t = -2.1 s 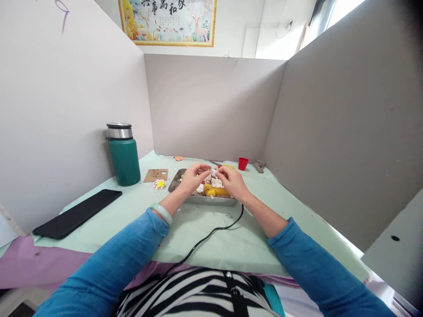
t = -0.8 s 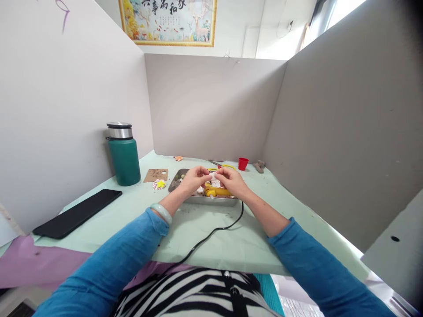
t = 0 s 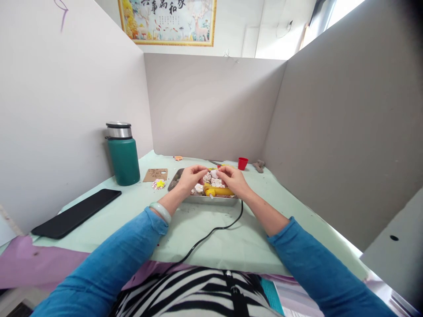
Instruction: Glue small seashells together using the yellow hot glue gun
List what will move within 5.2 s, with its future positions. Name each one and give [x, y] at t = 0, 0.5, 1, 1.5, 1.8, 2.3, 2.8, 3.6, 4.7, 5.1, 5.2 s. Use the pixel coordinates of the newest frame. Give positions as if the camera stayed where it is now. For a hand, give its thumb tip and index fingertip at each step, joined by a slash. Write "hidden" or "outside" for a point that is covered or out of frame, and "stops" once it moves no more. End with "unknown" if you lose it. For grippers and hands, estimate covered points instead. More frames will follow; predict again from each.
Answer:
right hand: [217, 173]/[219, 175] [217, 172]/[218, 174] [215, 178]/[212, 179] [214, 179]/[212, 173] [214, 176]/[213, 173] [216, 173]/[219, 175] [213, 177]/[218, 184] [214, 178]/[219, 186] [217, 174]/[219, 180] stops

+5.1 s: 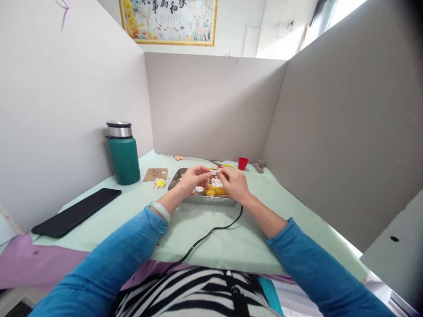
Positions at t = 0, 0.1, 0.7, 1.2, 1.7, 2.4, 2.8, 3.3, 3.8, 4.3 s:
round white seashell piece: [214, 172] [215, 173] [214, 174] [210, 172] [223, 162] [245, 189] [245, 191] [245, 190] hidden hidden
right hand: [219, 173]/[218, 178] [220, 173]/[218, 178] [218, 176]/[215, 179] [216, 173]/[214, 177] [227, 165]/[229, 168] [246, 191]/[250, 190] [247, 194]/[254, 194] [238, 166]/[238, 172] [214, 178]/[214, 179] [214, 174]/[217, 180]

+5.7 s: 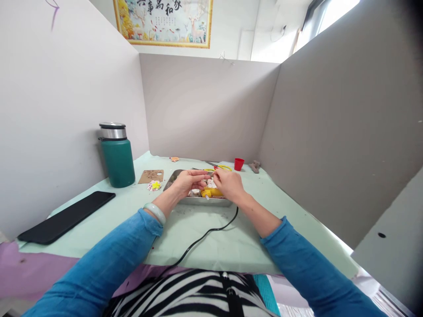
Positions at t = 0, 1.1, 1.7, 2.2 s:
right hand: [216, 176]/[215, 178] [218, 173]/[216, 176] [210, 175]/[209, 176] [218, 167]/[218, 178]

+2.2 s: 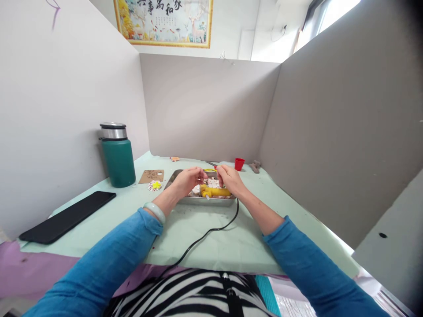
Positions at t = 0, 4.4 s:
left hand: [202, 171]/[203, 175] [188, 180]/[193, 176]
right hand: [219, 167]/[219, 177] [218, 184]/[217, 182]

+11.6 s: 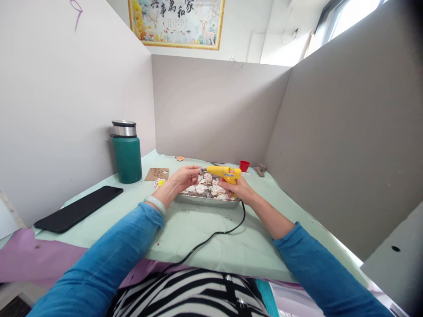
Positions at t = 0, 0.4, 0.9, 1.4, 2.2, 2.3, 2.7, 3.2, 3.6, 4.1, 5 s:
yellow hot glue gun: [225, 173] [225, 173] [225, 174] [226, 174] [225, 174] [225, 173] [225, 171] [227, 175] [233, 176] [246, 175] [240, 162]
right hand: [219, 183]/[221, 184] [219, 184]/[221, 185] [220, 184]/[222, 185] [220, 185]/[221, 186] [220, 184]/[222, 186] [220, 184]/[222, 185] [220, 181]/[221, 183] [223, 182]/[231, 185] [230, 183]/[239, 185] [246, 184]/[252, 184] [238, 169]/[242, 176]

